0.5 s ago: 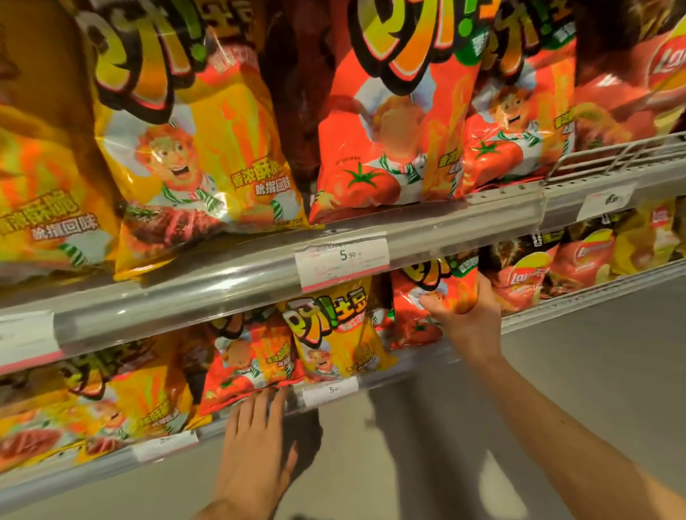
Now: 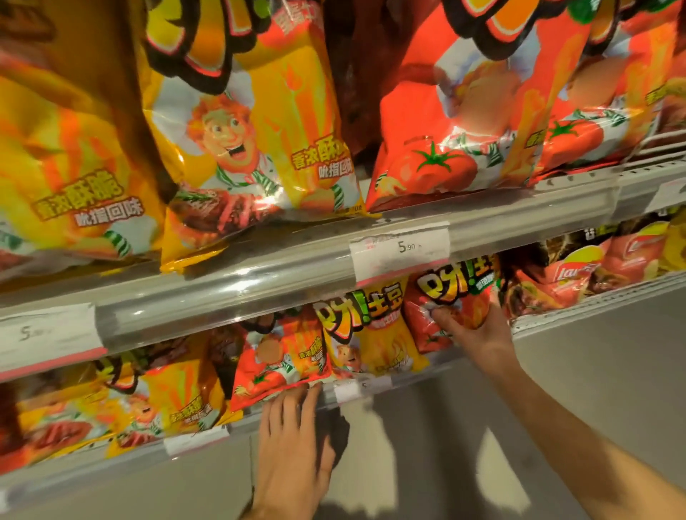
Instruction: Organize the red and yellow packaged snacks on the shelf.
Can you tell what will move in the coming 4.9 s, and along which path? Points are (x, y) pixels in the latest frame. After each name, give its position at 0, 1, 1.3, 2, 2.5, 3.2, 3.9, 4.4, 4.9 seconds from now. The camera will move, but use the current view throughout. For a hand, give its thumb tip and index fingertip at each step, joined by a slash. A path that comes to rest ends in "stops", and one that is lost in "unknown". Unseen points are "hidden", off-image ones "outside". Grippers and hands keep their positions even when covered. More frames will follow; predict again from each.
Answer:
red tomato potato-stick bag: (279, 353) (286, 335) (288, 338) (323, 327) (357, 322) (370, 323) stops
yellow potato-stick bag: (368, 329) (367, 325) (364, 322) (444, 352) (485, 383) (271, 394) (259, 348) (254, 352) (253, 354)
left hand: (327, 454)/(314, 402) (292, 359)/(247, 341) (294, 352)/(264, 337) (326, 359)/(294, 326) (358, 350)/(349, 318) (169, 481)/(172, 480) (125, 478)/(100, 437) (100, 457)/(104, 449) (108, 446)/(100, 443)
right hand: (432, 313)/(452, 295) (336, 369)/(390, 303) (330, 358)/(368, 306) (410, 409)/(440, 355) (448, 438)/(480, 380) (220, 473)/(276, 418) (224, 373)/(279, 341) (233, 382)/(264, 350) (247, 455)/(266, 427)

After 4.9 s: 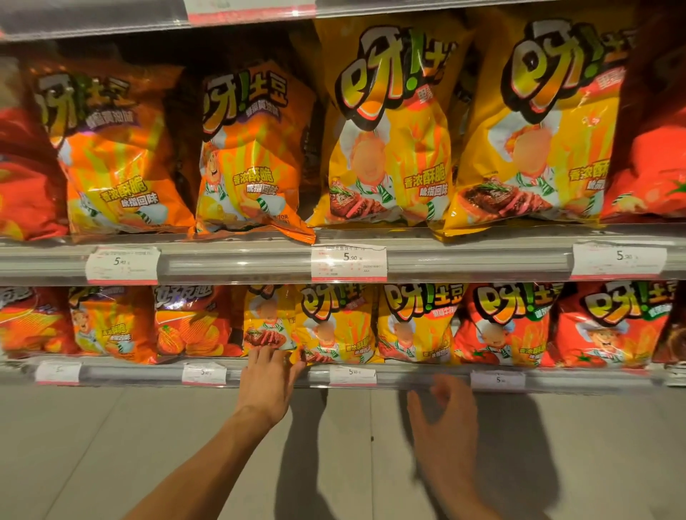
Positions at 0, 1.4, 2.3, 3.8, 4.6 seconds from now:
orange potato-stick bag: (113, 324) (105, 322) (124, 316) (151, 319) (151, 319)
red ridged potato chip bag: (194, 321) (224, 325) (244, 344) (116, 313) (105, 318)
left hand: (300, 359)/(287, 357) (115, 327)/(102, 325) (147, 327)/(123, 314) (87, 411)/(71, 360) (68, 381)/(65, 360)
right hand: (409, 396)/(427, 380) (156, 338)/(195, 318) (176, 370)/(228, 339) (73, 325)/(135, 306) (83, 341)/(149, 314)

